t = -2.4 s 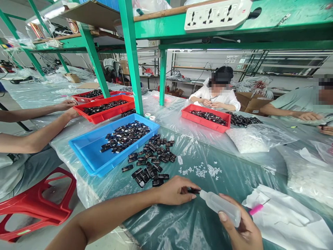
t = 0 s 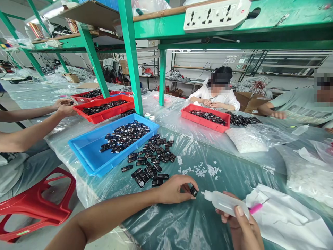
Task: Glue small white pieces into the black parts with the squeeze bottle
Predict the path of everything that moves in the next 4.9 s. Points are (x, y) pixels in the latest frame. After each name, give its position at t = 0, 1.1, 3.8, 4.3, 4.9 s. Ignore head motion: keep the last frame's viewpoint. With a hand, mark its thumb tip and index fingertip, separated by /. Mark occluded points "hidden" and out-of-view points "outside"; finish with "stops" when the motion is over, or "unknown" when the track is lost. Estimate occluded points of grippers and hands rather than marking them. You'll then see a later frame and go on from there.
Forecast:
translucent squeeze bottle: (228, 204) (234, 191) stops
small black plastic part: (193, 190) (192, 190) (196, 203) (196, 203) (196, 207)
left hand: (196, 199)/(200, 193) (197, 198)/(202, 192) (198, 211)/(208, 206) (197, 211)/(208, 208) (197, 215)/(208, 211)
right hand: (235, 202)/(223, 194) (245, 199)/(245, 183) unknown

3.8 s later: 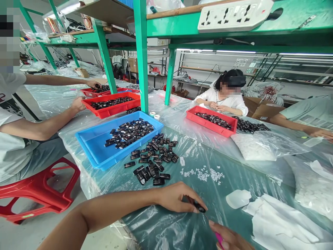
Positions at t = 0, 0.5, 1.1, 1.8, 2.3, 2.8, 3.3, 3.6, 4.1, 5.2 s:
small black plastic part: (198, 206) (198, 207) (198, 210) (195, 212) (195, 206) (199, 195) (200, 194) (198, 193) (190, 183) (194, 188)
small white plastic piece: (182, 161) (182, 161) (182, 161) (183, 161) (195, 162) (205, 189) (202, 191) (199, 190) hidden hidden
left hand: (200, 214)/(210, 211) (198, 214)/(210, 213) (199, 219)/(210, 216) (195, 223)/(208, 220) (198, 218)/(207, 211) (199, 200)/(206, 204) (200, 199)/(202, 207) (198, 198)/(198, 206) (193, 177)/(198, 187) (199, 191)/(200, 198)

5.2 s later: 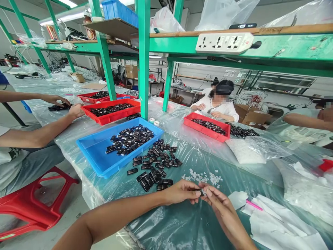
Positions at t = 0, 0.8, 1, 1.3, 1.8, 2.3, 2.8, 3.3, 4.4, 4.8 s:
small black plastic part: (198, 191) (199, 197) (198, 193) (184, 162) hidden hidden hidden hidden hidden hidden
small black plastic part: (167, 182) (167, 182) (167, 182) (167, 182) (167, 182) (169, 173) (167, 175) (185, 179) (219, 198) (211, 191)
left hand: (204, 194)/(204, 201) (204, 199)/(205, 206) (205, 197)/(203, 204) (186, 163)/(187, 167) (148, 158)/(149, 143) (168, 176)/(175, 167) (170, 182)/(172, 174) (189, 186)/(187, 179) (222, 200)/(224, 198) (213, 188)/(216, 190)
right hand: (208, 191)/(201, 188) (207, 195)/(203, 191) (206, 194)/(205, 189) (225, 195)/(223, 189) (234, 202)/(231, 197) (233, 206)/(229, 201) unknown

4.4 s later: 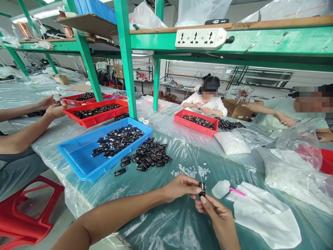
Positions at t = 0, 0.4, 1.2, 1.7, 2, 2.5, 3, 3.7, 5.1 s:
translucent squeeze bottle: (221, 189) (221, 189) (224, 193) (216, 199) (219, 201) (218, 202) (217, 204) (217, 203) (217, 207)
small black plastic part: (202, 190) (195, 183) (192, 188) (193, 188) (193, 190) (193, 189) (192, 192) stops
left hand: (203, 191)/(206, 189) (195, 180)/(200, 182) (196, 195)/(198, 189) (195, 194)/(201, 188) (195, 196)/(201, 189) (195, 196)/(199, 189) (195, 199)/(200, 192) (195, 198)/(198, 191) (197, 202)/(197, 194)
right hand: (203, 198)/(198, 195) (224, 194)/(234, 182) (230, 192)/(224, 200) (222, 193)/(213, 194) (219, 196)/(216, 195) (218, 197)/(217, 196) (215, 200)/(216, 198) (217, 198)/(215, 197) (214, 204)/(215, 200)

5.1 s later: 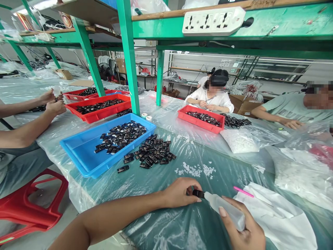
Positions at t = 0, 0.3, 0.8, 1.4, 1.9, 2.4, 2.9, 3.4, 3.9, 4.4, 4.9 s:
translucent squeeze bottle: (226, 210) (227, 210) (227, 209) (227, 209) (233, 207) (227, 210) (225, 213) (228, 211) (224, 215) (232, 209) (231, 208)
left hand: (203, 203)/(203, 194) (203, 203)/(203, 193) (204, 204)/(203, 193) (203, 204)/(203, 194) (203, 202)/(203, 192) (203, 204)/(202, 193) (202, 203)/(201, 192) (201, 199)/(204, 195) (200, 199)/(203, 195) (200, 198)/(202, 194) (201, 197)/(206, 192)
right hand: (222, 207)/(223, 202) (224, 205)/(225, 202) (225, 206)/(224, 202) (225, 205)/(224, 201) (234, 202)/(230, 199) (225, 206)/(225, 202) (222, 208)/(222, 205) (226, 207)/(225, 203) (217, 212)/(222, 205) (232, 202)/(229, 201) (232, 200)/(228, 199)

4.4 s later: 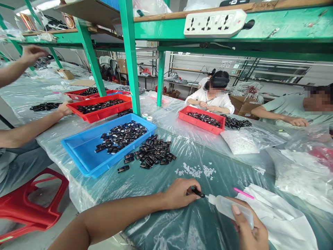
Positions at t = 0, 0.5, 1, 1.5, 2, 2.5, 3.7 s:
translucent squeeze bottle: (233, 210) (231, 208) (227, 211) (232, 210) (230, 193) (220, 193) (220, 193)
pink craft knife: (244, 193) (244, 193) (244, 193) (244, 193) (244, 193) (244, 193) (303, 217)
small black plastic part: (198, 192) (198, 192) (198, 195) (198, 193) (199, 196) (202, 202) (203, 209)
left hand: (200, 199)/(202, 194) (201, 197)/(206, 193) (204, 206)/(202, 196) (204, 204)/(203, 193) (204, 206)/(206, 197) (207, 212)/(211, 206) (208, 219)/(215, 215)
right hand: (232, 203)/(229, 201) (232, 201)/(228, 200) (223, 208)/(225, 204) (231, 205)/(228, 201) (224, 198)/(227, 187) (233, 200)/(231, 186) (275, 208)/(274, 203)

